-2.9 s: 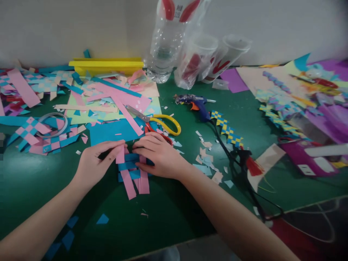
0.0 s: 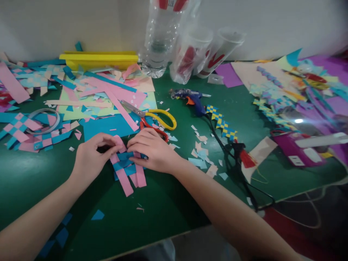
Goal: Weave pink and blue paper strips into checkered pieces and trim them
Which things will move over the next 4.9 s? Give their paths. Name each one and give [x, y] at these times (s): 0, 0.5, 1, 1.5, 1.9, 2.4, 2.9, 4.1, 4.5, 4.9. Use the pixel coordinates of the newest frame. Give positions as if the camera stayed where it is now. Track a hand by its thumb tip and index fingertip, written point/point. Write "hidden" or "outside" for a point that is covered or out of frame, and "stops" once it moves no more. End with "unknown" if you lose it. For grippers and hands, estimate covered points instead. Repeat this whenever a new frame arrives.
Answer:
pink and blue woven paper strips: [127, 164] [127, 163] [121, 166] [98, 172] [93, 167] [94, 171] [94, 172] [94, 171] [91, 172] [92, 174]
left hand: [122, 145]/[117, 144] [121, 147]/[121, 146] [114, 151]/[115, 149] [88, 156]/[92, 156] [85, 150]/[90, 148] [89, 155]/[92, 151] [87, 156]/[92, 150] [92, 157]/[93, 150] stops
right hand: [129, 158]/[128, 155] [129, 157]/[129, 155] [122, 157]/[123, 159] [98, 162]/[101, 164] [95, 154]/[97, 157] [98, 157]/[101, 160] [97, 158]/[100, 161] [96, 157]/[99, 161] stops

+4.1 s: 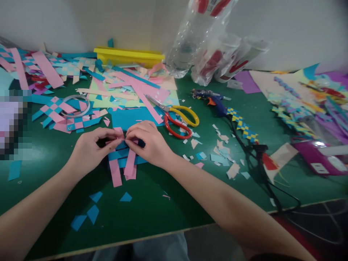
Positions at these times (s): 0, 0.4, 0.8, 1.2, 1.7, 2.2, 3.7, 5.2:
pink and blue woven paper strips: [122, 154] [121, 155] [121, 156] [123, 157] [120, 155] [122, 152] [122, 146] [121, 146]
left hand: [122, 140]/[120, 135] [122, 140]/[121, 135] [122, 140]/[122, 136] [121, 139]/[121, 134] [119, 136]/[119, 132] [117, 135]/[117, 129] [119, 146]/[117, 128] [122, 148]/[118, 127]
right hand: [127, 140]/[128, 145] [127, 141]/[128, 145] [126, 140]/[127, 144] [125, 142]/[126, 143] [122, 146]/[121, 148] [125, 144]/[124, 146] [132, 134]/[130, 138] [131, 140]/[131, 145]

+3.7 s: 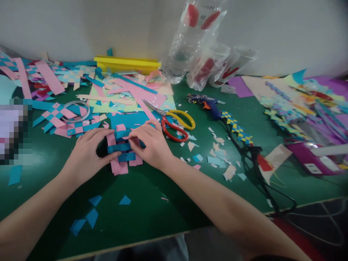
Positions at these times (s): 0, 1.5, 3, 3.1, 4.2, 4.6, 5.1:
left hand: [119, 150]/[116, 133] [121, 151]/[118, 131] [122, 161]/[118, 157] [122, 161]/[121, 156] [121, 159]/[117, 158] [122, 158]/[120, 152] [121, 155]/[119, 132]
right hand: [131, 138]/[129, 141] [130, 143]/[130, 148] [127, 147]/[125, 150] [127, 146]/[125, 149] [123, 151]/[125, 157] [126, 145]/[124, 148] [120, 161]/[117, 141]

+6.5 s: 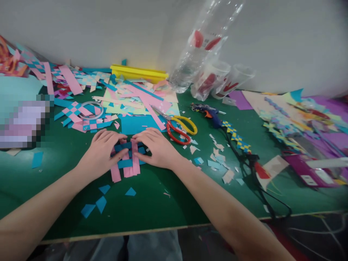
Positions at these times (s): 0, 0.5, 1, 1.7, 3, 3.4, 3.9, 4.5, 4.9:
left hand: [128, 150]/[127, 141] [133, 160]/[129, 139] [125, 150]/[129, 142] [127, 150]/[129, 145] [126, 151]/[128, 145] [125, 151]/[127, 146] [126, 151]/[125, 141] [124, 151]/[125, 145] [123, 148]/[123, 142]
right hand: [133, 155]/[133, 144] [132, 157]/[135, 147] [132, 165]/[135, 152] [131, 169]/[136, 156] [132, 167]/[136, 155] [132, 172]/[136, 156] [133, 153]/[134, 141] [132, 157]/[131, 142] [133, 163]/[129, 146]

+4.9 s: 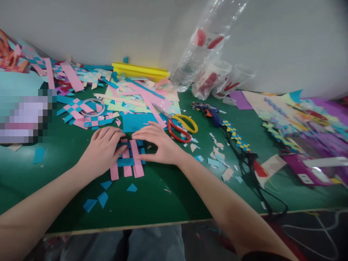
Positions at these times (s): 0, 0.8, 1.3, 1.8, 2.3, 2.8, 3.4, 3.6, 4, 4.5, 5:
left hand: [125, 144]/[125, 139] [129, 154]/[124, 150] [125, 147]/[124, 141] [124, 144]/[122, 139] [122, 142]/[113, 148] [124, 148]/[122, 149] [130, 152]/[128, 144] [131, 152]/[129, 144] [133, 152]/[132, 144] [132, 152]/[132, 147] [130, 151]/[129, 149]
right hand: [135, 159]/[131, 142] [136, 173]/[135, 155] [135, 168]/[130, 145] [134, 166]/[131, 149] [135, 167]/[130, 149] [132, 157]/[131, 149] [133, 141]/[141, 132] [136, 137]/[141, 134] [135, 136]/[140, 134] [135, 137]/[139, 137] [134, 139]/[137, 141]

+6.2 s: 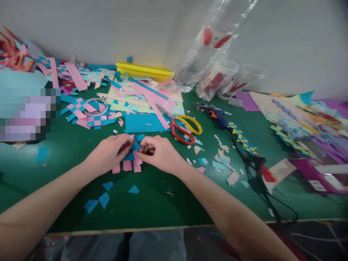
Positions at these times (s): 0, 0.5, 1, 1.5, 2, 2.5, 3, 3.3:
left hand: [128, 146]/[131, 146] [128, 146]/[129, 146] [128, 144]/[130, 141] [136, 156]/[138, 141] [137, 166]/[140, 144] [143, 167]/[142, 138] [139, 166]/[141, 139] [137, 166]/[139, 139]
right hand: [137, 155]/[142, 155] [135, 167]/[143, 165] [140, 151]/[135, 141] [144, 152]/[141, 139] [141, 158]/[138, 142] [137, 159]/[138, 140] [139, 159]/[139, 140] [142, 158]/[139, 140]

